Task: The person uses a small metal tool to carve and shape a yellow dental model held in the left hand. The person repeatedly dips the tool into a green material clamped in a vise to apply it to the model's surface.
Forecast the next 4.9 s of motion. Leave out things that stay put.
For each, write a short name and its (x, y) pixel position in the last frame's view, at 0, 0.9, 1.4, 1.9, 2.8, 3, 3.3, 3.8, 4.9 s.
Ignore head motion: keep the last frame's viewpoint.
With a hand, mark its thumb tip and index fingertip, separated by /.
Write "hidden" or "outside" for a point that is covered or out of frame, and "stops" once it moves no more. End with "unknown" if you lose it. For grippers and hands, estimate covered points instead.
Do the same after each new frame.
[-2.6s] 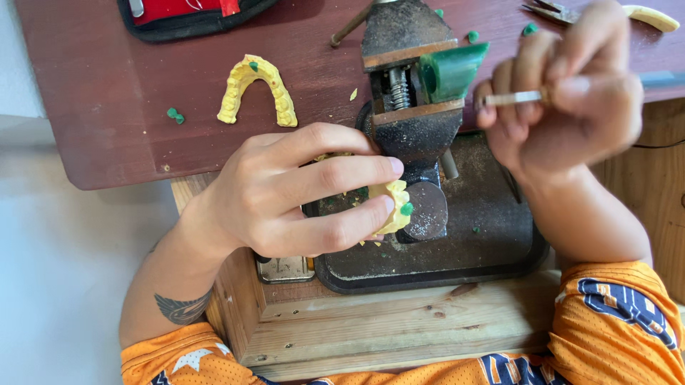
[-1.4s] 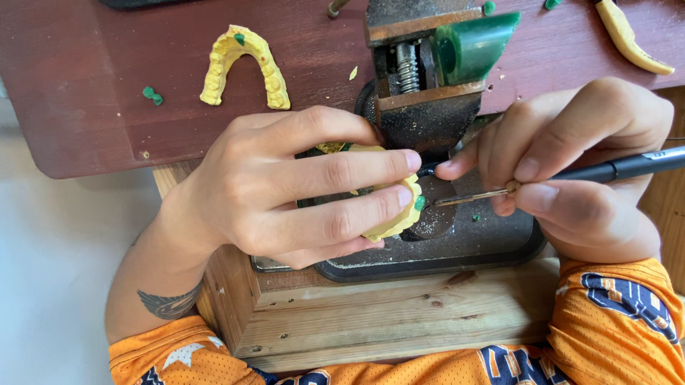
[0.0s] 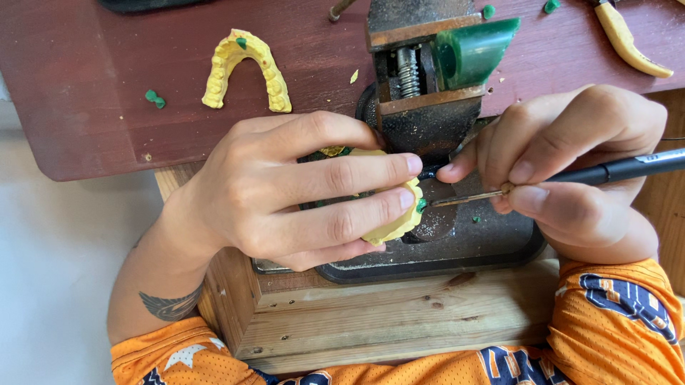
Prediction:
electric wax pen with a metal tip and dark handle: (565, 179) (566, 177) (565, 169) (567, 165) (563, 161) (563, 161) (564, 161) (565, 159) (613, 102)
left hand: (369, 229)/(405, 195) (371, 234)/(404, 198) (390, 217)/(401, 203) (387, 221)/(402, 205) (391, 219)/(402, 205) (387, 221)/(402, 205) (387, 222)/(403, 207) (387, 221)/(402, 205) (388, 261)/(397, 202)
right hand: (522, 194)/(533, 175) (518, 194)/(536, 169) (510, 187)/(524, 164) (515, 184)/(532, 161) (505, 182)/(524, 158) (512, 182)/(526, 159) (513, 184)/(525, 159) (516, 180)/(527, 159) (594, 112)/(596, 89)

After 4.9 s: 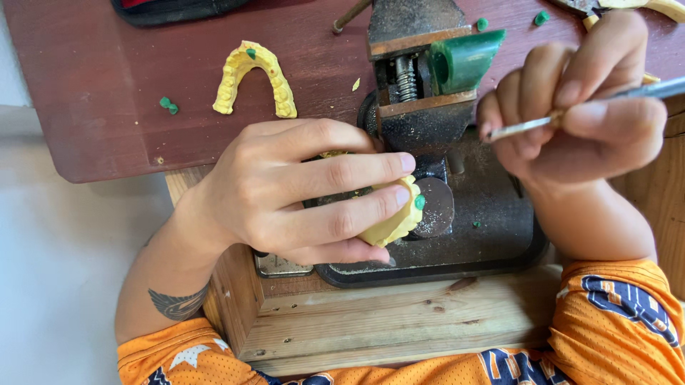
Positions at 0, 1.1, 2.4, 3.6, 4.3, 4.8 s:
electric wax pen with a metal tip and dark handle: (595, 106) (604, 64) (605, 50) stops
left hand: (387, 251)/(396, 197) (395, 263)/(400, 196) (400, 257)/(403, 195) stops
right hand: (578, 115)/(579, 94) (570, 65)/(569, 50) (563, 48)/(567, 42) stops

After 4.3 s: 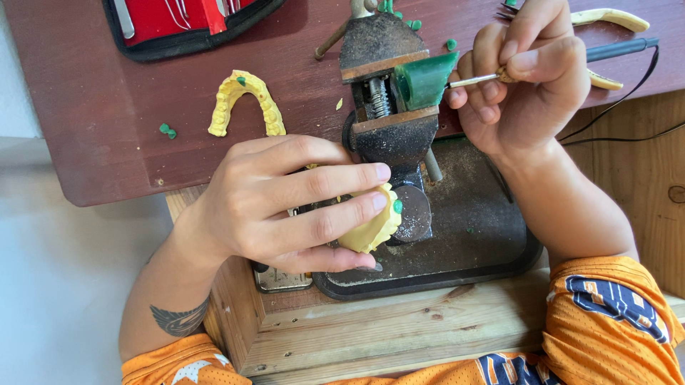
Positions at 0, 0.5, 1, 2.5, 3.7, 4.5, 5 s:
yellow dental model with a green wax tooth: (369, 221) (369, 223) (368, 222) (367, 208) stops
electric wax pen with a metal tip and dark handle: (552, 63) (553, 63) (559, 116) (510, 192) (510, 185) stops
left hand: (376, 259)/(377, 203) (374, 260)/(376, 204) (364, 247)/(373, 206) (363, 236)/(366, 209) (362, 238)/(365, 210) (364, 229)/(363, 209) (364, 229)/(364, 209)
right hand: (519, 64)/(519, 57) (519, 62)/(519, 59) (529, 123)/(531, 102) (471, 209)/(477, 192) (475, 197)/(482, 178) (468, 195)/(478, 181) (470, 196)/(482, 183)

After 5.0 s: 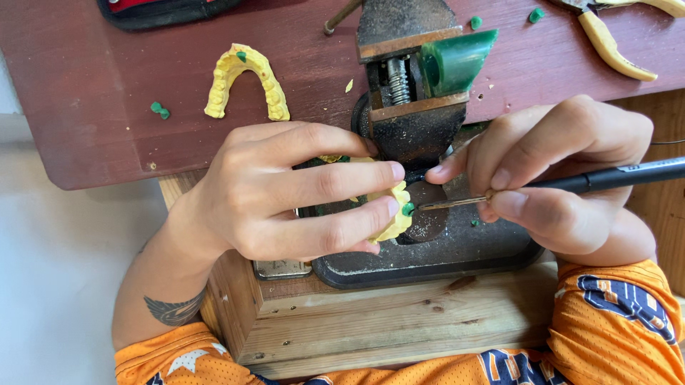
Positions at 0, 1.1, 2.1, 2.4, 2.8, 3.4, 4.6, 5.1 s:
yellow dental model with a green wax tooth: (387, 209) (387, 209) (387, 208) (386, 208) (387, 209) (387, 209) (385, 210) (373, 220)
electric wax pen with a metal tip and dark handle: (551, 186) (555, 186) (554, 194) (553, 193) (554, 183) (552, 182) (575, 119) (603, 71)
left hand: (383, 232)/(382, 208) (380, 235)/(382, 208) (377, 242)/(381, 210) (375, 243)/(382, 208) (378, 236)/(384, 208) (381, 233)/(385, 209) (383, 232)/(394, 218) (381, 266)/(396, 212)
right hand: (499, 197)/(514, 183) (503, 198)/(518, 182) (493, 211)/(506, 197) (498, 209)/(506, 196) (507, 197)/(512, 178) (489, 194)/(509, 177) (528, 151)/(530, 135) (588, 77)/(579, 60)

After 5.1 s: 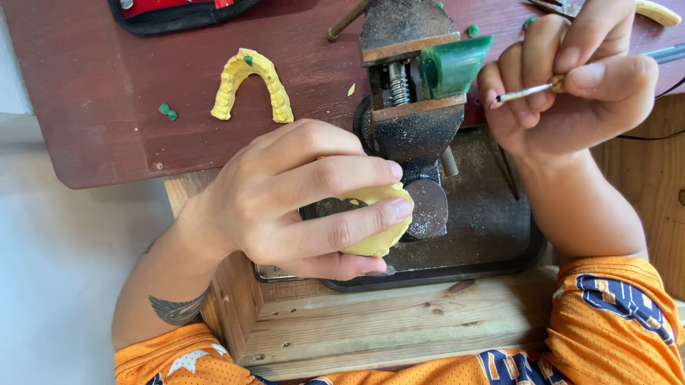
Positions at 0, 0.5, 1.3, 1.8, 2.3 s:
yellow dental model with a green wax tooth: (375, 216) (375, 224) (308, 210) (355, 227) (394, 216)
electric wax pen with a metal tip and dark handle: (595, 75) (590, 66) (578, 67) (579, 67) (586, 64)
left hand: (382, 260)/(397, 208) (371, 279)/(397, 204) (223, 209)/(353, 175) (346, 291)/(330, 194) (381, 231)/(392, 235)
right hand: (581, 81)/(572, 65) (567, 70)/(561, 59) (557, 66)/(554, 54) (559, 67)/(556, 55) (564, 68)/(559, 56)

